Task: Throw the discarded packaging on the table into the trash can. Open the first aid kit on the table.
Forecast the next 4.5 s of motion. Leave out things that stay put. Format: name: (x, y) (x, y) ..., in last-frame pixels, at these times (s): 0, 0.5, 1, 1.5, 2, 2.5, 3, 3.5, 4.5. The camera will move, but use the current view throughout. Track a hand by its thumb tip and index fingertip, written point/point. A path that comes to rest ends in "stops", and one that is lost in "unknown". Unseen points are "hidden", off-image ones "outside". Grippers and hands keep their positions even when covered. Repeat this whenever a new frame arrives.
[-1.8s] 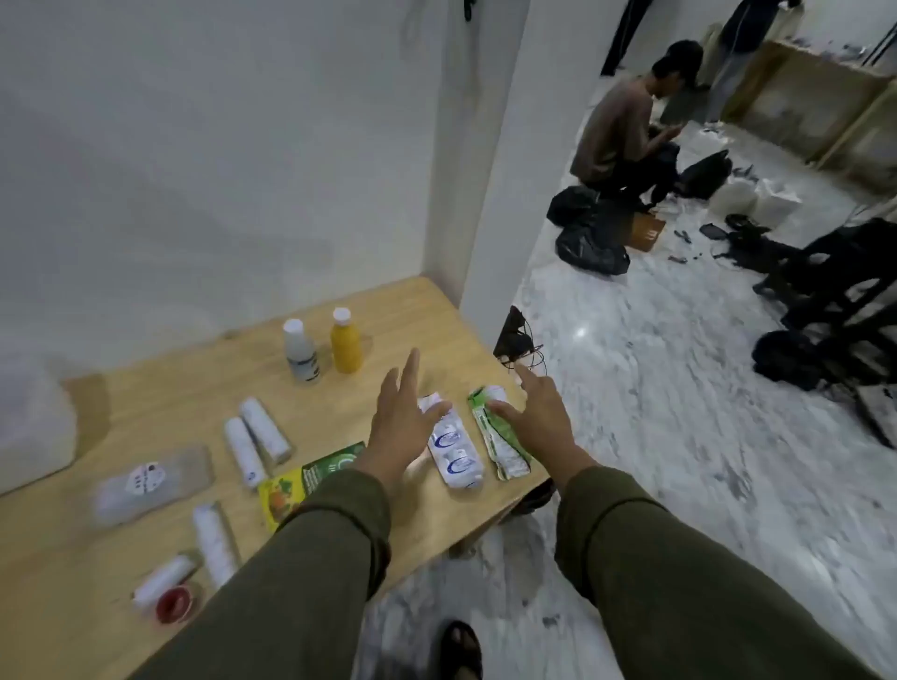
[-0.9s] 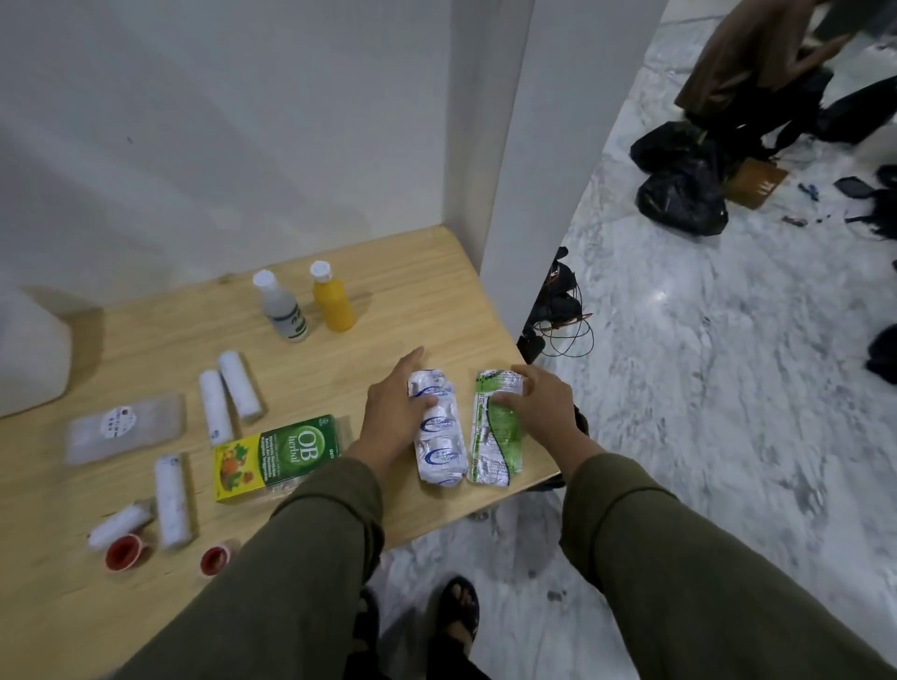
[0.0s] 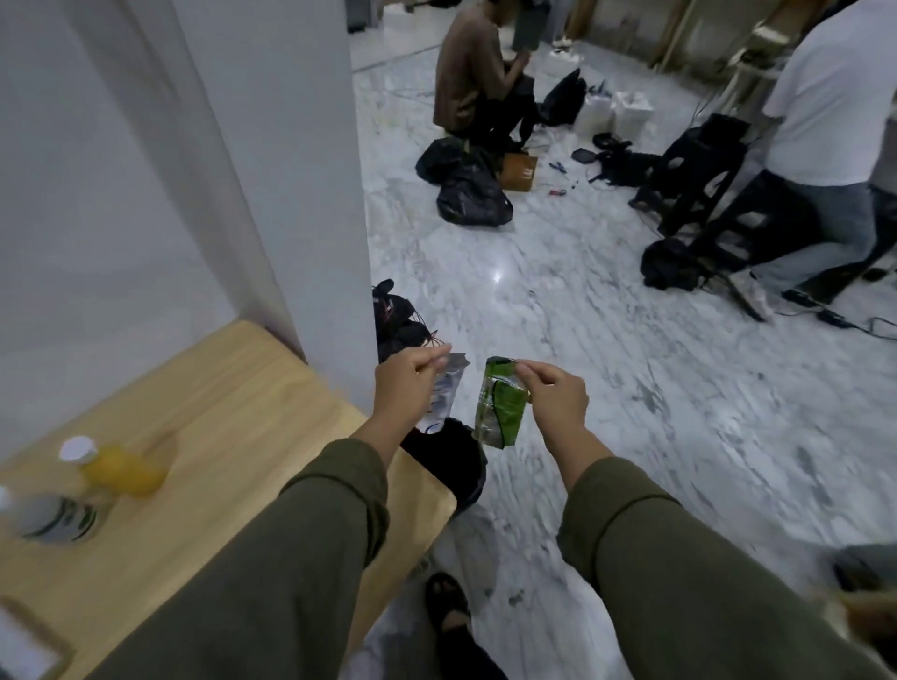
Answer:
white and blue wrapper: (444, 388) (458, 388) (441, 435) hidden hidden hidden hidden hidden hidden
green wrapper: (502, 402) (473, 423) (450, 471) (450, 471) hidden hidden hidden hidden hidden
left hand: (441, 360)/(447, 347) (448, 376)/(455, 375) (447, 404)/(421, 365) (434, 392)/(416, 325) (292, 429)/(250, 316) outside outside outside outside
right hand: (514, 366)/(513, 365) (492, 384)/(488, 383) (468, 396)/(482, 379) (467, 388)/(490, 346) (357, 415)/(387, 335) outside outside outside outside

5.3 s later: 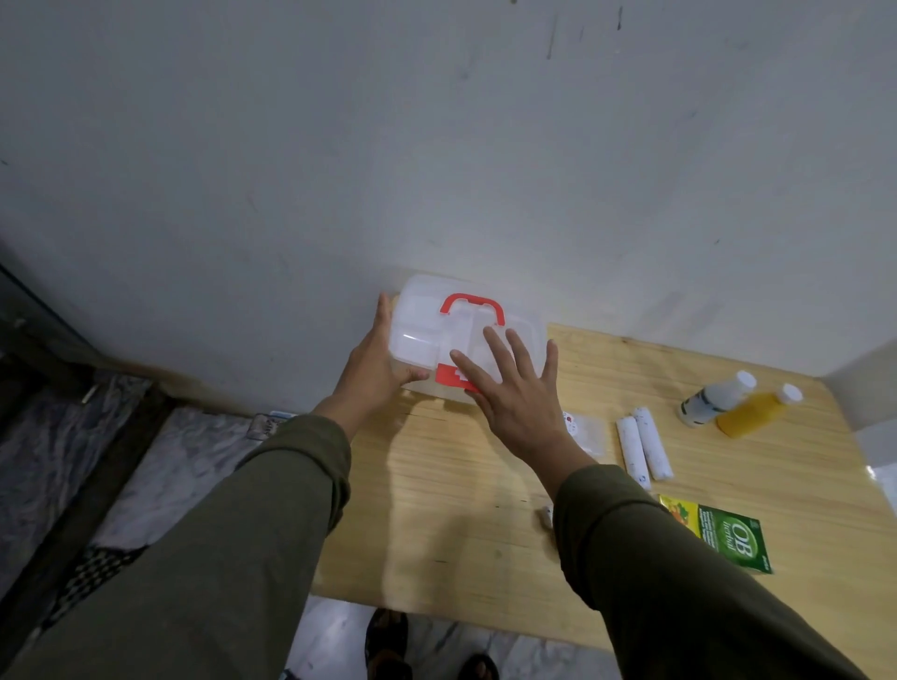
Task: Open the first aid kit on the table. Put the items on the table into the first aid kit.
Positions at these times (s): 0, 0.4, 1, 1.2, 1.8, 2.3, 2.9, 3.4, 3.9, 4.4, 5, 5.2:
first aid kit with clear lid and red handle: (455, 336) (455, 334) (469, 318) stops
green and yellow medicine box: (715, 533) (715, 533) (715, 533) (715, 533) (715, 533) (715, 533) (715, 533) (715, 533) (739, 570) (767, 520) (586, 354) (538, 336)
left hand: (431, 372)/(384, 289) (434, 369)/(382, 292) (432, 359)/(395, 299) (431, 359)/(392, 301) (432, 358)/(390, 301) (434, 356)/(393, 298) (583, 436)/(554, 376) (615, 540)/(568, 447) (590, 594)/(565, 466) (584, 588)/(545, 473) (484, 411)/(454, 317) (469, 389)/(443, 294)
right hand: (471, 387)/(462, 348) (484, 371)/(472, 333) (492, 256)/(494, 204) (488, 249)/(497, 192) (485, 258)/(514, 196) (513, 270)/(530, 198) (636, 429)/(662, 365) (693, 577)/(714, 485) (716, 578)/(737, 503) (723, 536)/(751, 468) (573, 370)/(604, 310) (534, 346)/(566, 286)

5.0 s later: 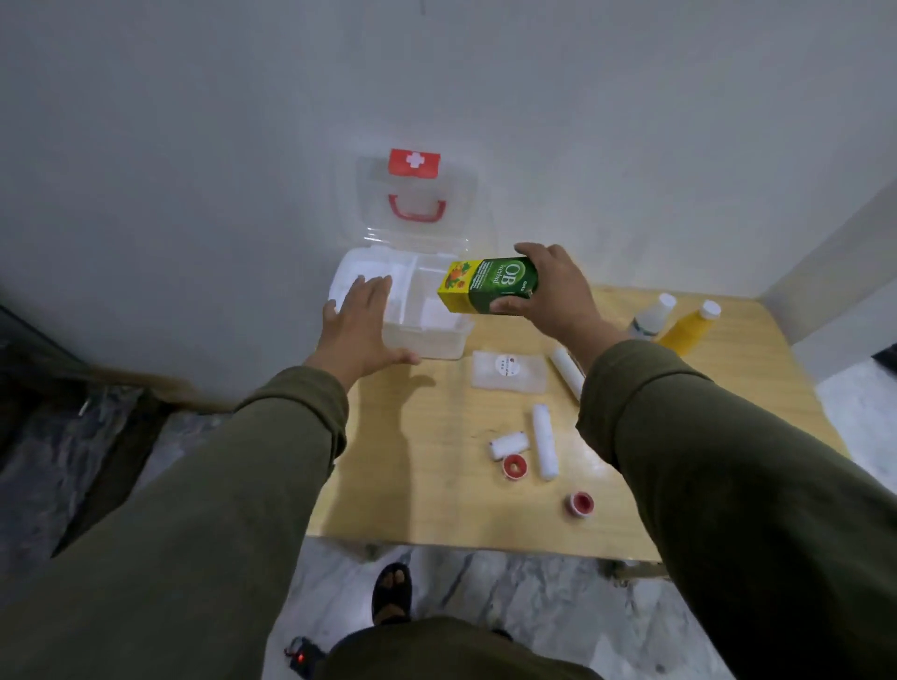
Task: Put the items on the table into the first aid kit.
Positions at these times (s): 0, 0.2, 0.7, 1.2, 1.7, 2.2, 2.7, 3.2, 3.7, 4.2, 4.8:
green and yellow medicine box: (488, 285) (460, 283) (440, 287) (433, 289) (426, 303) (424, 312) (418, 309) (417, 292) stops
left hand: (420, 356)/(383, 273) (406, 339)/(374, 255) (407, 345)/(382, 268) (405, 346)/(383, 270) (406, 348)/(384, 270) (406, 347)/(384, 270) (406, 346)/(385, 269) (406, 347)/(385, 269) (414, 344)/(392, 266) (446, 354)/(415, 282) (442, 359)/(414, 281)
right hand: (490, 306)/(516, 248) (458, 290)/(484, 233) (436, 296)/(452, 247) (424, 287)/(439, 248) (414, 265)/(438, 243) (423, 259)/(442, 255) (420, 246)/(435, 244) (416, 252)/(428, 249) (433, 249)/(451, 237) (499, 363)/(518, 319) (519, 386)/(523, 332)

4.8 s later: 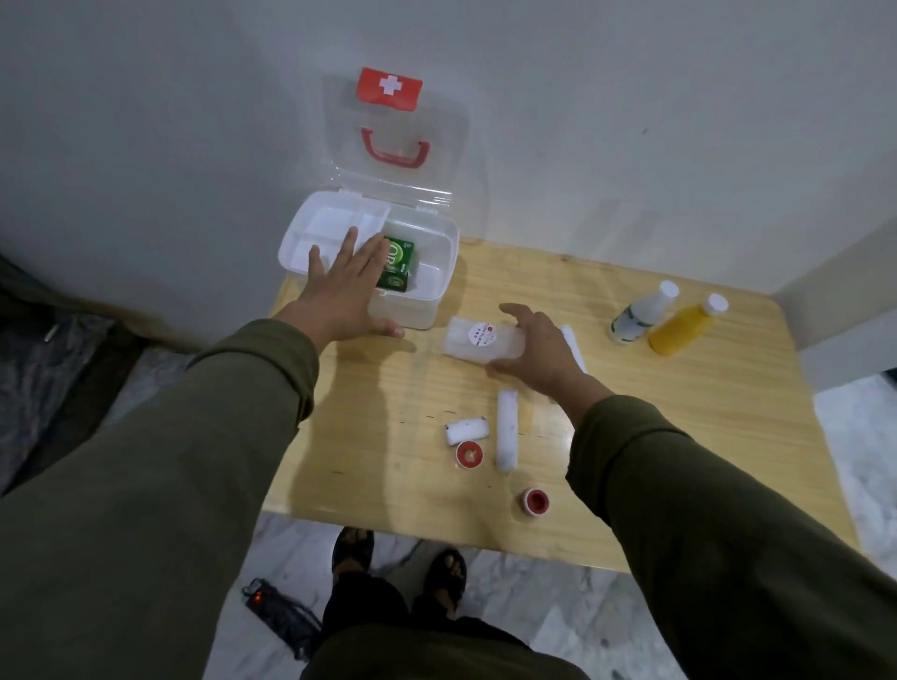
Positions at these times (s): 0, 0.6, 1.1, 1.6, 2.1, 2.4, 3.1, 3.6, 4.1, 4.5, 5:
clear plastic case with round sticker: (484, 341) (488, 233) (408, 262) (399, 269) (383, 280) stops
small clear bottle with label: (642, 314) (642, 314) (642, 314) (642, 314) (642, 314) (642, 314) (642, 314) (642, 314) (648, 314) (638, 311) (586, 248)
small yellow bottle: (685, 325) (685, 325) (685, 325) (685, 325) (685, 325) (685, 325) (685, 325) (685, 325) (685, 327) (679, 326) (627, 269)
left hand: (406, 330)/(382, 237) (371, 305)/(347, 203) (363, 316)/(345, 222) (363, 317)/(345, 223) (363, 316)/(346, 223) (363, 316)/(345, 222) (479, 253)/(486, 191) (643, 311)/(667, 270) (664, 303)/(674, 281) (653, 296)/(662, 279) (598, 227)/(614, 208)
right hand: (488, 369)/(502, 309) (483, 236)/(526, 177) (377, 270)/(408, 216) (372, 274)/(404, 227) (354, 238)/(388, 230) (353, 232)/(387, 231) (546, 261)/(570, 196) (708, 342)/(727, 299) (704, 319)/(709, 300) (692, 313)/(700, 295) (645, 250)/(656, 235)

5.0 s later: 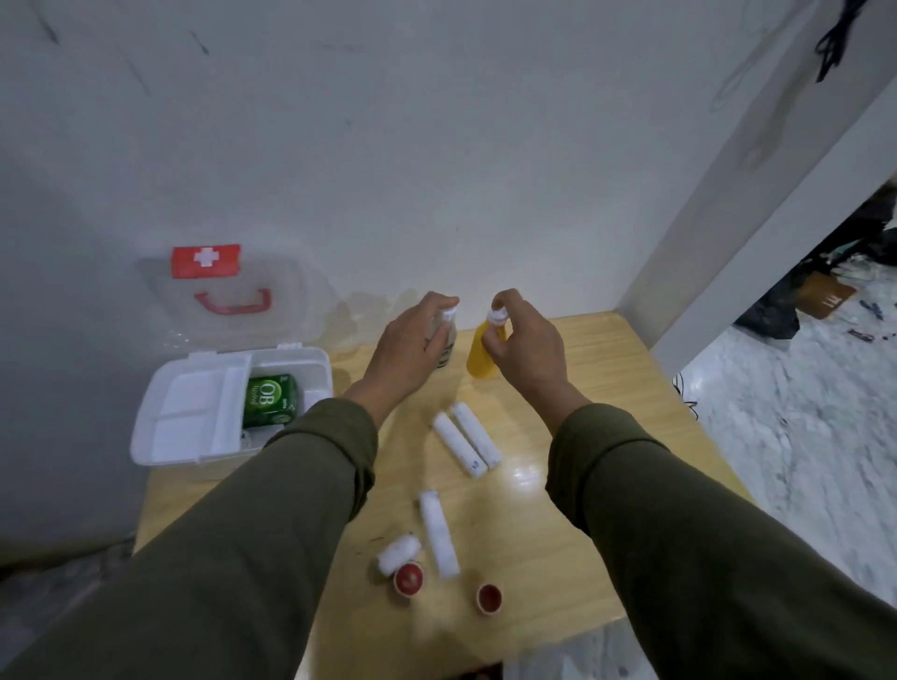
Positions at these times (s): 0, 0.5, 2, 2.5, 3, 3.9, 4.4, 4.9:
small clear bottle with label: (444, 338) (284, 328) (288, 378) (293, 364) stops
small yellow bottle: (485, 345) (330, 341) (298, 407) (304, 400) stops
white gauze roll: (458, 444) (458, 444) (458, 444) (458, 444) (458, 444) (458, 444) (446, 437) (335, 397)
white gauze roll: (476, 435) (476, 435) (476, 435) (476, 435) (476, 435) (474, 436) (462, 435) (358, 392)
left hand: (445, 322)/(453, 301) (279, 301)/(289, 280) (286, 366)/(303, 344) (288, 327)/(296, 298) (393, 336)/(383, 305) (460, 442)/(434, 412) (438, 421)/(437, 400) (338, 376)/(339, 358)
right hand: (491, 328)/(496, 313) (335, 317)/(344, 301) (297, 394)/(303, 367) (342, 381)/(350, 339) (451, 388)/(446, 353) (468, 427)/(452, 407) (463, 417)/(458, 402) (364, 372)/(366, 356)

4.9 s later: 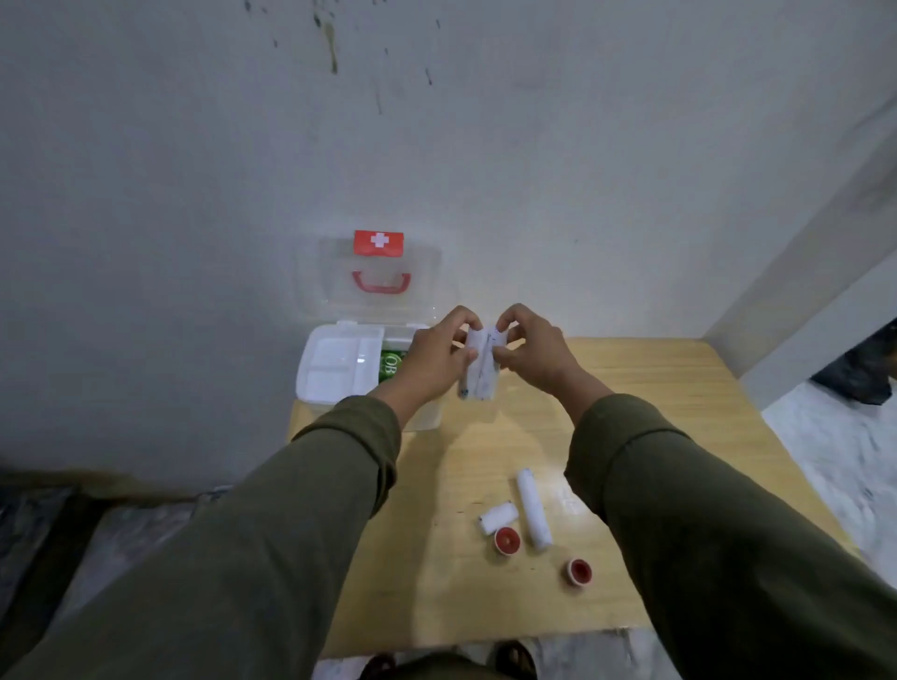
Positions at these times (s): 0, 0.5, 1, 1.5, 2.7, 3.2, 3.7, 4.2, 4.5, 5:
white gauze roll: (472, 365) (412, 376) (415, 388) (415, 387) (405, 380) (405, 380) (405, 380) (405, 380) hidden hidden
white gauze roll: (489, 365) (428, 376) (432, 393) (430, 390) (437, 393) (437, 393) (437, 393) (437, 393) hidden hidden
red and white tape roll: (506, 540) (506, 540) (506, 540) (506, 540) (503, 535) (500, 532) (490, 533) (380, 400) (320, 341) (323, 342)
red and white tape roll: (579, 572) (579, 572) (579, 572) (579, 572) (579, 572) (577, 568) (580, 555) (469, 422) (376, 356) (341, 346)
left hand: (475, 348)/(480, 332) (414, 366)/(416, 353) (415, 387)/(422, 384) (413, 387)/(416, 369) (521, 565)/(505, 515) (512, 561)/(505, 517) (508, 559)/(494, 526) (395, 428)/(382, 397) (327, 358)/(318, 328) (325, 356)/(324, 329)
right hand: (494, 349)/(499, 335) (439, 367)/(442, 356) (441, 386)/(440, 386) (439, 385)/(443, 382) (571, 570)/(571, 530) (569, 592)/(571, 546) (569, 577)/(575, 548) (456, 445)/(468, 416) (361, 370)/(374, 346) (331, 363)/(343, 340)

